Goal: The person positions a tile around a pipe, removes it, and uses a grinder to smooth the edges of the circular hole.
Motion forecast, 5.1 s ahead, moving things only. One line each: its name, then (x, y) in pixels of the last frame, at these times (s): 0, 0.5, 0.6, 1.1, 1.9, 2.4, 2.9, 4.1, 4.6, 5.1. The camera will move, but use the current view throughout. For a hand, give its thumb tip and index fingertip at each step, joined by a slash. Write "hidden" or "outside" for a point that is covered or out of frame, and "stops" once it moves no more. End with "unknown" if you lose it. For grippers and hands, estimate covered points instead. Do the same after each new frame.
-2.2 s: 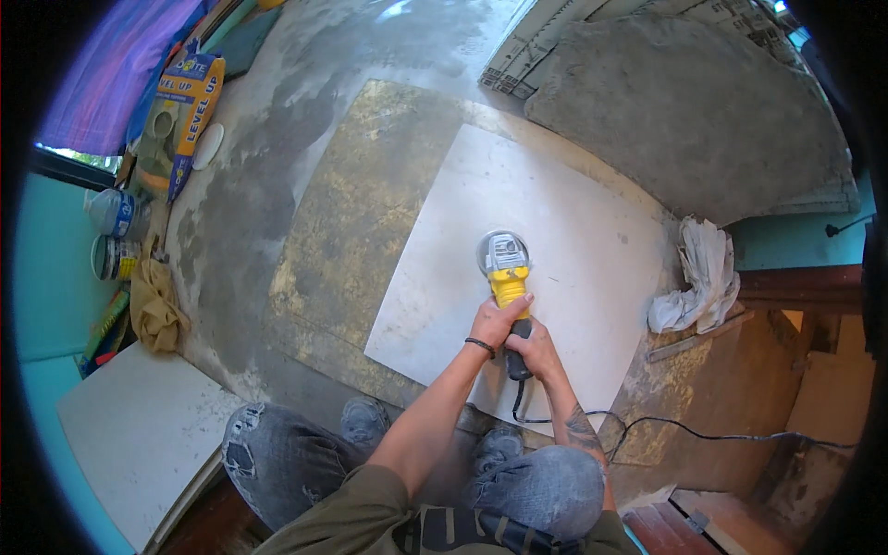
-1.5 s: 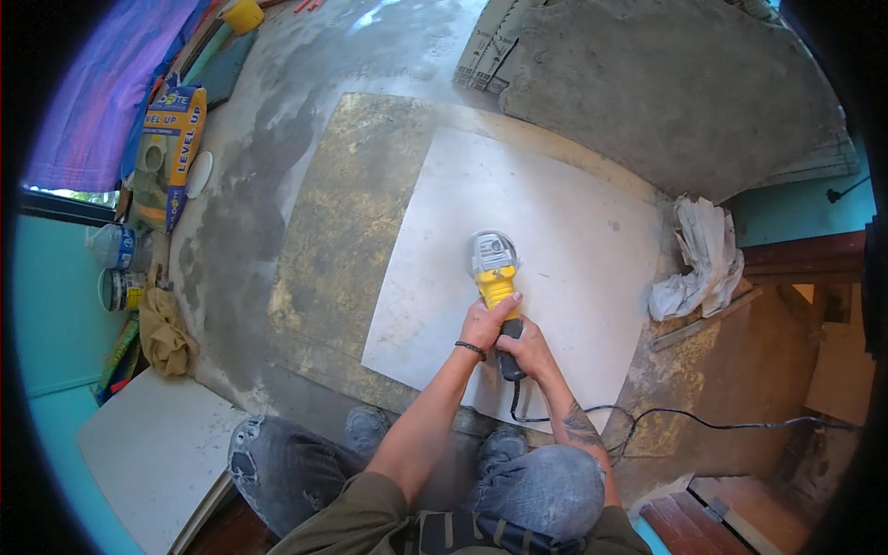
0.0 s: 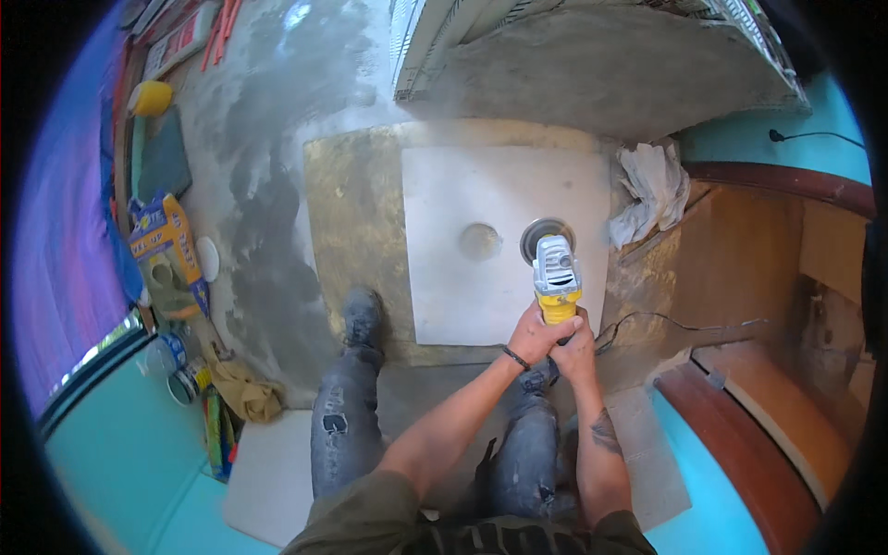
yellow corded angle grinder: (558, 301) (495, 278) (488, 277) (478, 278) stops
left hand: (577, 319)/(570, 305) (505, 297)/(504, 287) (496, 294)/(497, 287) (484, 296)/(487, 292) (484, 295)/(488, 291) unknown
right hand: (542, 334)/(566, 306) (480, 301)/(502, 290) (473, 297)/(495, 287) (465, 298)/(485, 289) stops

